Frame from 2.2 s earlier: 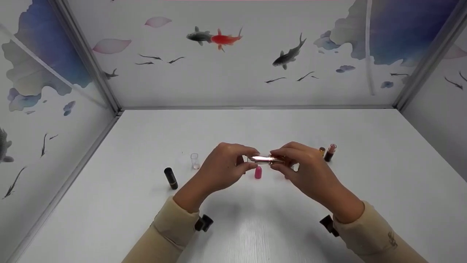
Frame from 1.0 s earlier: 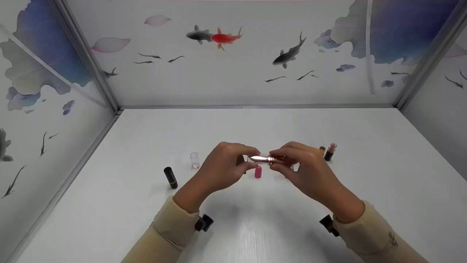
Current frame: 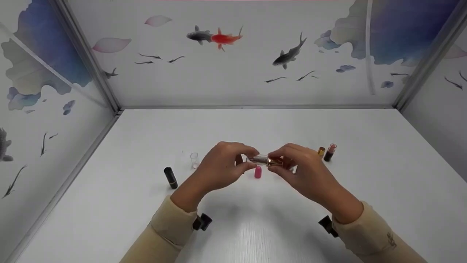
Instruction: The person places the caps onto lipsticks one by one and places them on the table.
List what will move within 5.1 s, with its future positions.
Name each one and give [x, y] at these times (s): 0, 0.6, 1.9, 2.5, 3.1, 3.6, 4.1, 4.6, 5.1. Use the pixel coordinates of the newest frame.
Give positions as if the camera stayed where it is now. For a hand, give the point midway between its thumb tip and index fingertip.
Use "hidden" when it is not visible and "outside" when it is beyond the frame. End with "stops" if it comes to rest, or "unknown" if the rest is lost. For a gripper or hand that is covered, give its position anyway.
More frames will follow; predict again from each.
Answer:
rose-gold lipstick with clear cap: [263, 160] [259, 158] [217, 165] [199, 172] [186, 178] [184, 179] stops
left hand: [261, 162] [255, 159] [222, 162] [205, 169] [190, 177] [188, 178] [186, 177] [187, 174] [204, 157]
right hand: [272, 166] [272, 165] [285, 148] stops

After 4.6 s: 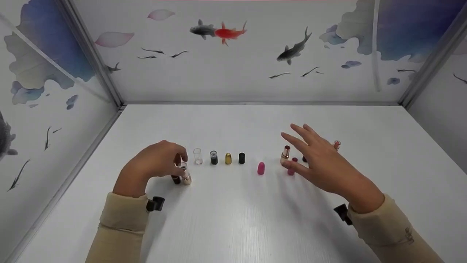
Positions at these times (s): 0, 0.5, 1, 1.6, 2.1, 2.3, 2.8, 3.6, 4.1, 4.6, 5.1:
left hand: [190, 170] [207, 153] [263, 149] [271, 163] [269, 172] [265, 175] stops

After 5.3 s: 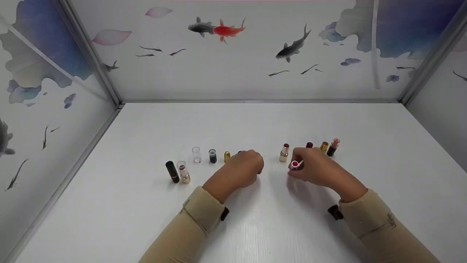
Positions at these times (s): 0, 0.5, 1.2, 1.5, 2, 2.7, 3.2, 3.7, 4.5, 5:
pink lipstick cap: hidden hidden [253, 162] [256, 150] [261, 152] [268, 157] [271, 162] stops
pink lipstick tube: [295, 166] [288, 163] [286, 164] [284, 164] [283, 164] stops
left hand: [260, 174] [258, 177] [259, 162] [265, 152] [268, 153] [275, 160] [279, 163] stops
right hand: [295, 171] [291, 171] [290, 172] [288, 172] [286, 173] [285, 172] [283, 172] stops

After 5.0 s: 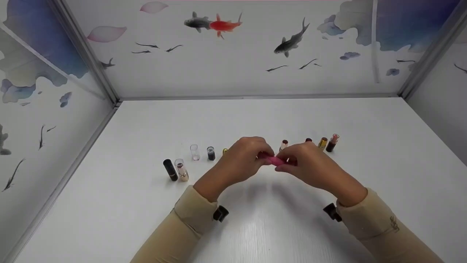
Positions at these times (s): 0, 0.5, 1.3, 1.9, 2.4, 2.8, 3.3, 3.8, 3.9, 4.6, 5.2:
pink lipstick cap: [269, 159] [269, 159] [269, 158] [267, 159] [254, 158] [232, 153] [216, 161] [198, 165] [197, 166] [196, 168] [194, 170]
pink lipstick tube: [279, 162] [279, 162] [279, 161] [278, 164] [265, 165] [243, 161] [222, 170] [201, 172] [200, 174] [195, 176] [197, 178]
left hand: [277, 161] [277, 160] [276, 160] [275, 162] [258, 160] [239, 157] [223, 165] [206, 168] [205, 169] [200, 172] [214, 151]
right hand: [279, 170] [279, 169] [278, 167] [275, 168] [283, 150] [300, 135] [328, 127] [326, 130] [327, 130] [332, 129] [331, 130]

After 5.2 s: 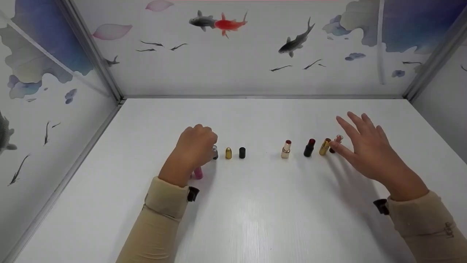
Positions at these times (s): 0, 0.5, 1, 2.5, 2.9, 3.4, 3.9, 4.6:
black and clear lipstick cap: [215, 153] [216, 155] [217, 156] [217, 166] stops
left hand: [217, 150] [223, 153] [220, 155] [220, 161] stops
right hand: [335, 131] [335, 133] [334, 135] [344, 140] [342, 143] [334, 146] [309, 147] [310, 150]

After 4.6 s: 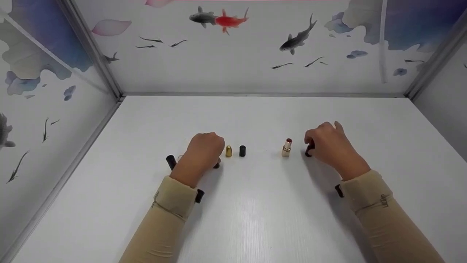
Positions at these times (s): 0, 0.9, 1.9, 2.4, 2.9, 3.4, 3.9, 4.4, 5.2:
black and clear lipstick cap: [217, 164] [217, 164] [240, 150] [256, 147] [266, 153] [272, 159] stops
dark red lipstick in black tube: [309, 150] [299, 165] [303, 169] [296, 163] [289, 165] stops
left hand: [220, 158] [221, 157] [245, 152] [258, 149] [265, 154] [272, 161] stops
right hand: [311, 149] [302, 168] [304, 178] [299, 171] [293, 174] [291, 173] stops

